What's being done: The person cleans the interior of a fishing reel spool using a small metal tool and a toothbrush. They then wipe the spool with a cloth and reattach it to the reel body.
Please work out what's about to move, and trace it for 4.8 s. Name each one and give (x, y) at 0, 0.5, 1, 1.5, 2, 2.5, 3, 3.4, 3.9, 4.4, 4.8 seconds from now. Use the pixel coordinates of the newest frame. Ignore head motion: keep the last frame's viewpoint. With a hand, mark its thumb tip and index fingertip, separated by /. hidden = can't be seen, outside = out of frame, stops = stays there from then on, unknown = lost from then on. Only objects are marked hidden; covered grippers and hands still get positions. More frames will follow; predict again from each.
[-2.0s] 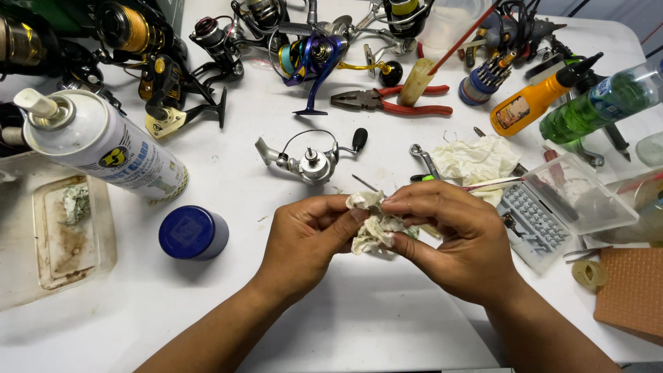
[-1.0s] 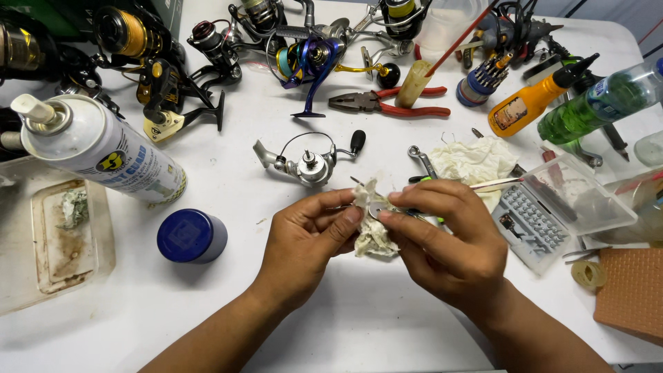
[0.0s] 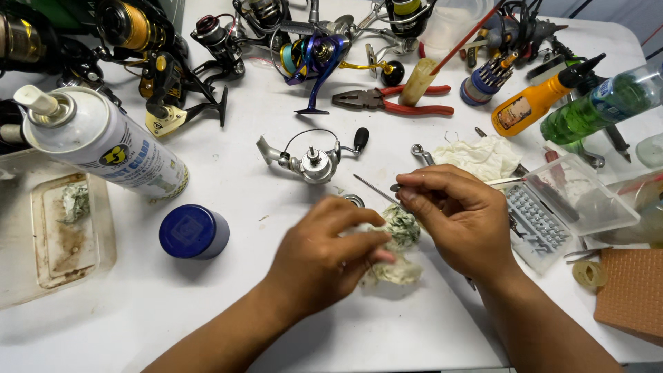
larger white tissue: (478, 159) (478, 159) (478, 159) (478, 159) (478, 159) (497, 155) (480, 170) (469, 179) stops
small metal reel spool: (352, 202) (355, 212) (362, 216) (364, 219) (362, 212) (360, 212) (359, 211) (358, 211) (351, 212) stops
small metal washer: (397, 188) (366, 208) (363, 214) hidden hidden hidden hidden hidden hidden hidden hidden
pink and white toothbrush: (501, 181) (501, 181) (501, 181) (501, 181) (501, 181) (444, 221) (464, 257) stops
left hand: (395, 256)/(388, 237) (351, 231)/(360, 191) (357, 230)/(366, 197) (359, 230)/(370, 198) (356, 228)/(366, 191) (356, 229)/(363, 190) (354, 227)/(363, 189) (352, 228)/(361, 187) (347, 232)/(352, 193) (370, 237)/(364, 199) (381, 257)/(371, 254)
right hand: (401, 197)/(402, 178) (374, 208)/(376, 191) (377, 216)/(374, 211) (373, 211)/(379, 196) (461, 156)/(466, 128) (539, 137)/(527, 119) (468, 146)/(466, 138) (453, 141)/(457, 135) (453, 142)/(458, 138) (456, 124)/(458, 119) (496, 132)/(508, 124)

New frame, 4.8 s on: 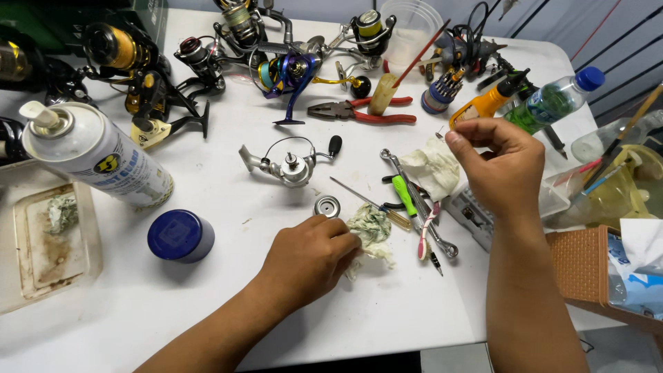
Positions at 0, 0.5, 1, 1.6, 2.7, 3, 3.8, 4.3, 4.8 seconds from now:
larger white tissue: (435, 168) (425, 147) (372, 193) (366, 189) (373, 192) (367, 195) (360, 181) (365, 192) (373, 188)
left hand: (357, 249)/(349, 247) (390, 212)/(376, 167) (365, 180)/(363, 171) (358, 181)/(351, 172) (371, 194)/(356, 185) (364, 191)/(348, 182) (360, 179)/(352, 172) (369, 191)/(354, 179) (368, 193)/(358, 179)
right hand: (447, 134)/(456, 127) (443, 143)/(449, 132) (392, 180)/(398, 169) (383, 187)/(387, 177) (390, 183)/(390, 172) (387, 182)/(384, 174) (391, 175)/(385, 174) (375, 193)/(374, 188) (383, 190)/(381, 187)

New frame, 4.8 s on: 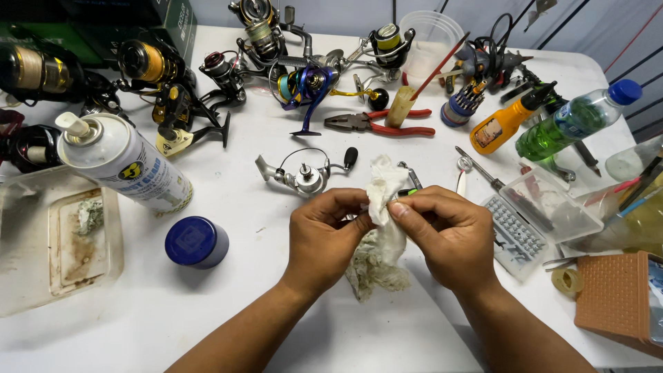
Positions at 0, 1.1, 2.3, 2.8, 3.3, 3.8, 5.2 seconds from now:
larger white tissue: (385, 203) (380, 206) (371, 206) (384, 209) (381, 202) (376, 186) (402, 238)
thin wire retaining clip: hidden hidden (389, 196) hidden hidden hidden (422, 170)
left hand: (379, 208)/(370, 194) (371, 200)/(369, 193) (362, 203)/(364, 187) (367, 201)/(369, 202) (369, 209)/(371, 193) (380, 216)/(373, 192) (396, 239)/(381, 204)
right hand: (395, 206)/(393, 203) (388, 209)/(385, 208) (399, 208)/(398, 202) (414, 190)/(411, 186) (411, 192)/(404, 188) (388, 209)/(392, 216) (434, 171)/(432, 168)

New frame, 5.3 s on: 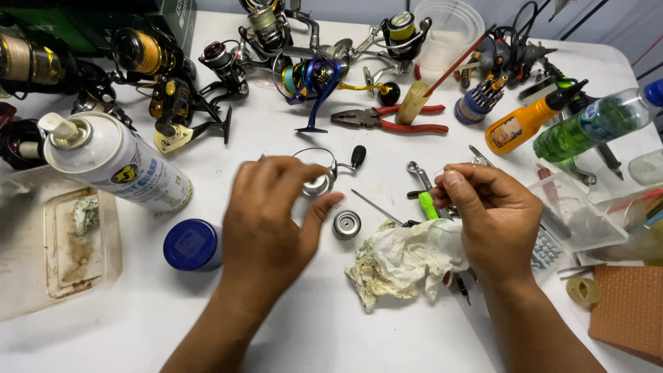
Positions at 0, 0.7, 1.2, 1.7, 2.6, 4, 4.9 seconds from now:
small metal reel spool: (346, 224) (373, 222) (415, 273) (394, 232) (405, 230) (397, 237) (393, 235)
thin wire retaining clip: (439, 174) (416, 188) (466, 202) (410, 224) hidden hidden hidden
left hand: (338, 192)/(323, 169) (358, 239)/(373, 203) (419, 277)/(418, 243) (382, 235)/(393, 203) (394, 239)/(401, 228) (394, 248)/(389, 244) (390, 251)/(386, 240)
right hand: (450, 174)/(450, 171) (422, 198)/(425, 188) (477, 209)/(482, 201) (417, 230)/(421, 227) (418, 227)/(426, 228) (407, 253)/(409, 235) (407, 248)/(407, 233)

